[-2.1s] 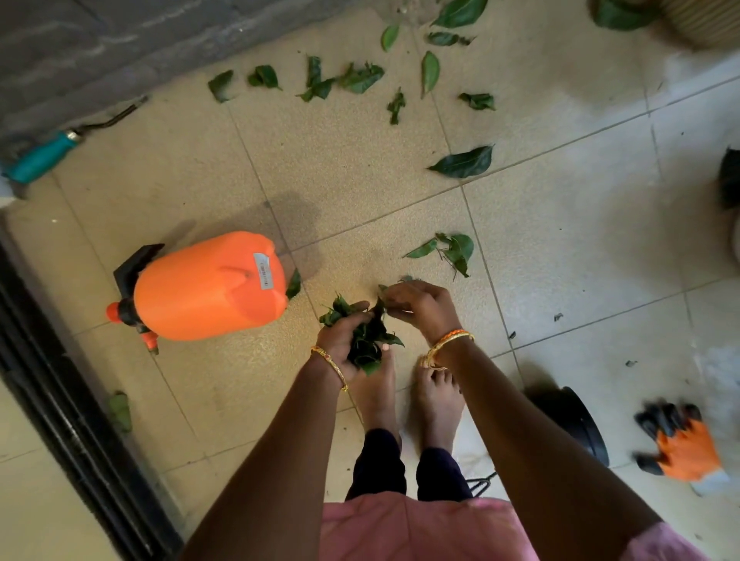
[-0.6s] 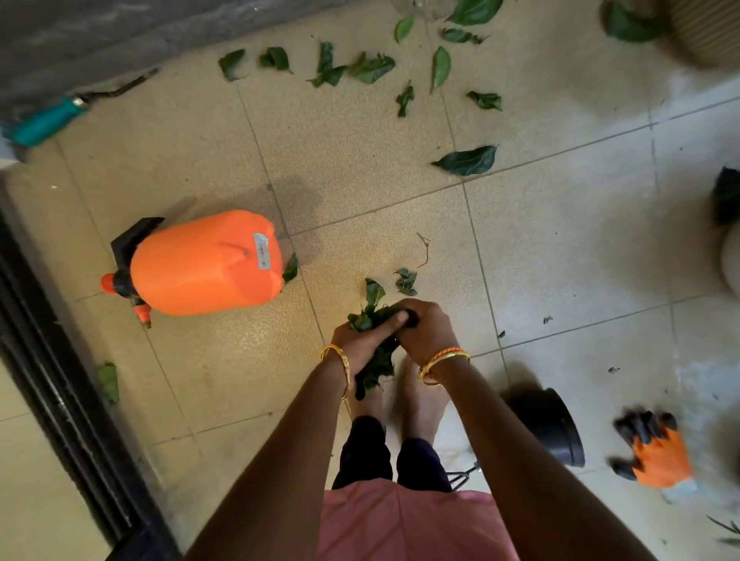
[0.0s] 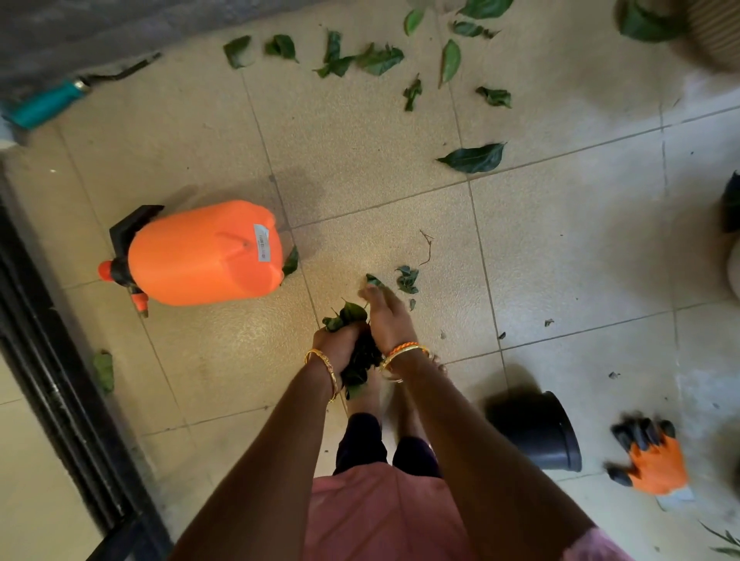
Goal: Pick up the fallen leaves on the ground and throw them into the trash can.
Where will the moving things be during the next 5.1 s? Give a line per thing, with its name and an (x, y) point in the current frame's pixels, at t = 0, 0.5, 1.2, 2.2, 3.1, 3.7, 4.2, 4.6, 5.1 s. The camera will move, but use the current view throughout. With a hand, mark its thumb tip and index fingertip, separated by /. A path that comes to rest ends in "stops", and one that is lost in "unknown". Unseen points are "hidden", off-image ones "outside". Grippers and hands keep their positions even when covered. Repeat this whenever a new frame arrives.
bunch of green leaves: (357, 347) (348, 350) (346, 353) (379, 348) hidden hidden hidden hidden hidden
left hand: (369, 328)/(363, 333) (359, 329)/(353, 335) (359, 331)/(352, 335) (387, 335)/(369, 340) unknown
right hand: (367, 287)/(371, 288) (419, 292)/(411, 266) (390, 287)/(395, 280) (404, 334)/(397, 328) unknown

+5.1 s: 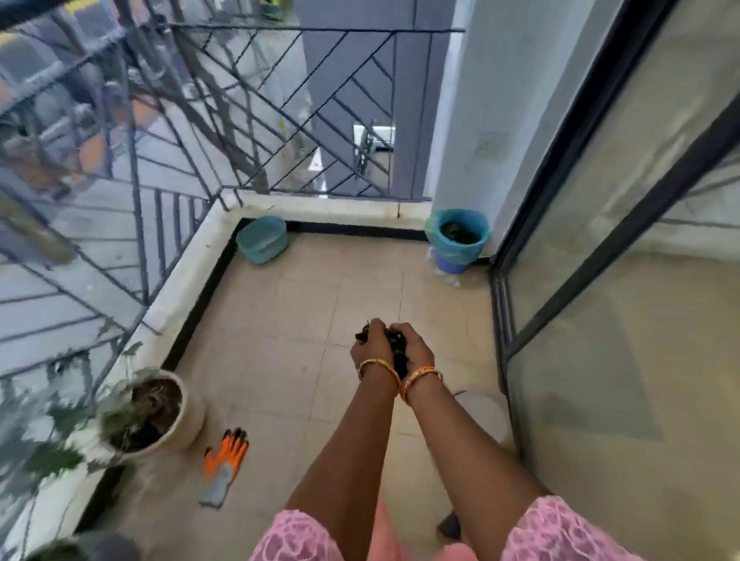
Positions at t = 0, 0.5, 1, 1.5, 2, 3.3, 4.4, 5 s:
bunch of green leaves: (391, 341) (423, 222) (462, 163) (472, 199) (461, 227) (461, 227) hidden hidden
left hand: (384, 325)/(389, 334) (423, 201)/(424, 207) (462, 145)/(461, 154) (474, 181)/(470, 189) (454, 208)/(454, 216) (381, 179)/(375, 188) (311, 462)/(305, 483) outside
right hand: (384, 327)/(381, 332) (424, 201)/(419, 215) (463, 143)/(460, 159) (474, 184)/(469, 195) (481, 223)/(478, 230) (388, 174)/(388, 180) (282, 432)/(271, 432) outside

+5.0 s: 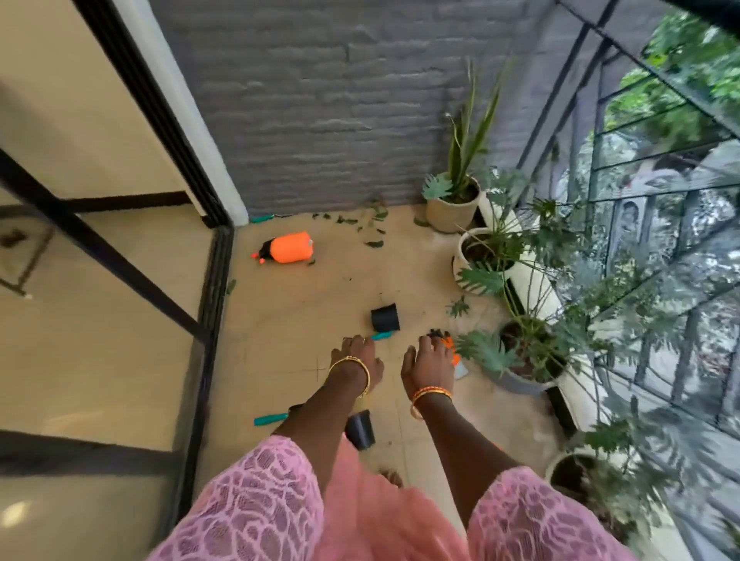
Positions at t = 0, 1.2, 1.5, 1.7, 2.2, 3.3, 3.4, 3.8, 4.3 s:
orange pump sprayer: (289, 248) (289, 248) (289, 248) (289, 248) (289, 248) (289, 248) (289, 248) (276, 241) (298, 216)
light green leaf: (230, 287) (230, 287) (230, 287) (230, 287) (230, 287) (258, 266) hidden hidden hidden
left hand: (378, 357)/(369, 338) (275, 210)/(270, 212) (255, 207)/(250, 210) (250, 213)/(247, 218) (232, 269)/(231, 273) (256, 257)/(253, 266) (264, 255)/(256, 261) (271, 265)/(265, 265) (278, 271)/(278, 277)
right hand: (413, 348)/(422, 343) (294, 204)/(298, 203) (270, 201)/(272, 203) (266, 204)/(267, 207) (244, 266)/(244, 264) (281, 255)/(284, 253) (299, 252)/(308, 247) (284, 263)/(289, 258) (311, 267)/(312, 265)

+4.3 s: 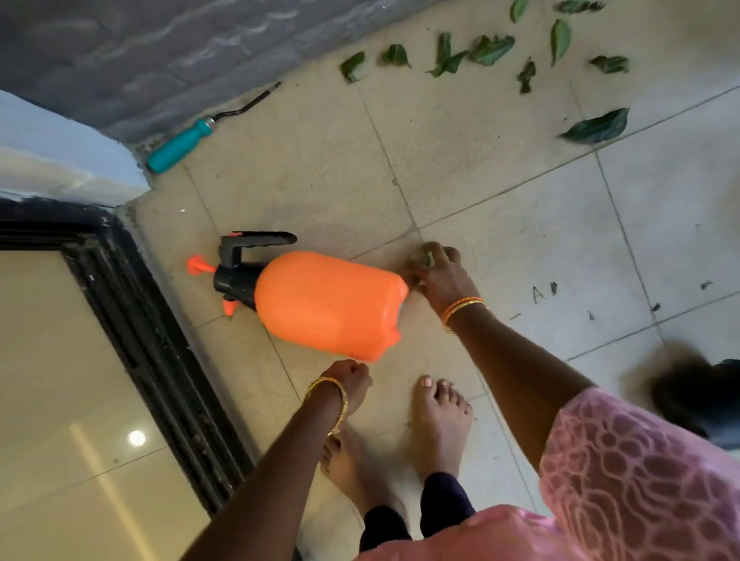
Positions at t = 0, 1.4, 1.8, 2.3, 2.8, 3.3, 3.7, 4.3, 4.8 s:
small bunch of green leaves: hidden hidden hidden (573, 125) (499, 139) (518, 90) (453, 111) (489, 123) (468, 94)
large dark green leaf: (598, 127) (598, 127) (594, 126) (579, 128) hidden hidden hidden hidden hidden
left hand: (359, 368)/(368, 384) (547, 59)/(547, 108) (540, 112)/(556, 141) (584, 78)/(562, 134) (504, 120)/(497, 142) (547, 55)/(528, 109) (464, 109)/(468, 114) (485, 100)/(499, 124) (473, 88)/(480, 91)
right hand: (423, 282)/(415, 266) (676, 127)/(655, 116) (596, 155)/(568, 139) (582, 137)/(593, 107) (601, 79)/(603, 46) (553, 106)/(537, 99) (512, 93)/(480, 40) (520, 97)/(512, 94) (545, 33)/(530, 2)

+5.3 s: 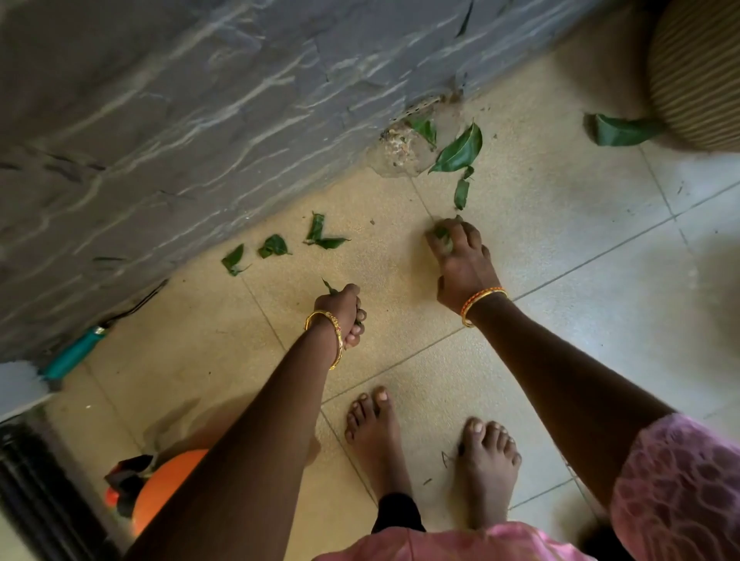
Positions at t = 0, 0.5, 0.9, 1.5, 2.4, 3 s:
small bunch of green leaves: (349, 303) (371, 309) (409, 309) (372, 281) (378, 286) (401, 298)
left hand: (356, 292)/(356, 305) (379, 294)/(381, 309) (406, 261)/(417, 293) (382, 250)/(380, 272) (392, 252)/(390, 275) (408, 276)/(411, 299)
right hand: (446, 273)/(434, 229) (466, 260)/(467, 245) (409, 297)/(411, 298) (429, 169)/(422, 149) (462, 180)/(453, 160) (409, 302)/(421, 284)

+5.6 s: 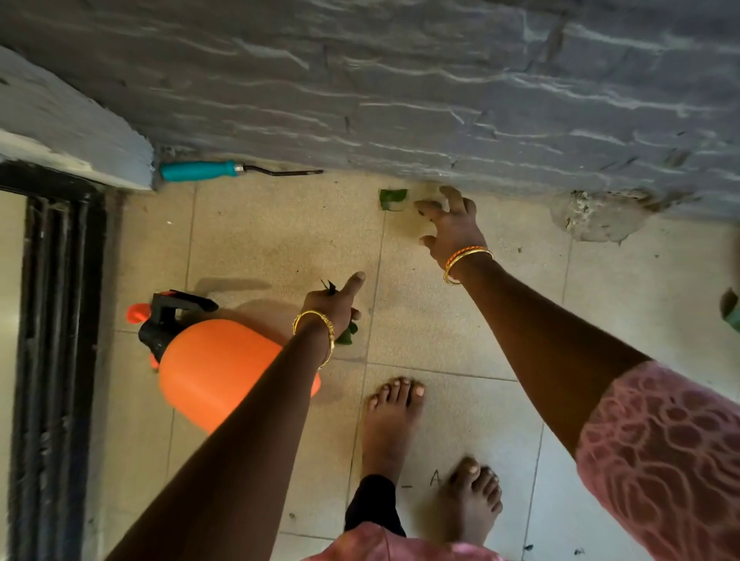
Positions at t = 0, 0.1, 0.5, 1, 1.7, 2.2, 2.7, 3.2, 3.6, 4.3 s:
small bunch of green leaves: hidden (344, 323) (347, 315) (331, 326) (507, 430) outside outside (712, 436) (733, 449) (652, 329)
right hand: (428, 238)/(422, 204) (433, 234)/(423, 215) (405, 214)/(397, 207) (396, 228)/(386, 227) (521, 421)/(517, 412) outside outside (733, 495)/outside outside (701, 346)/(715, 313)

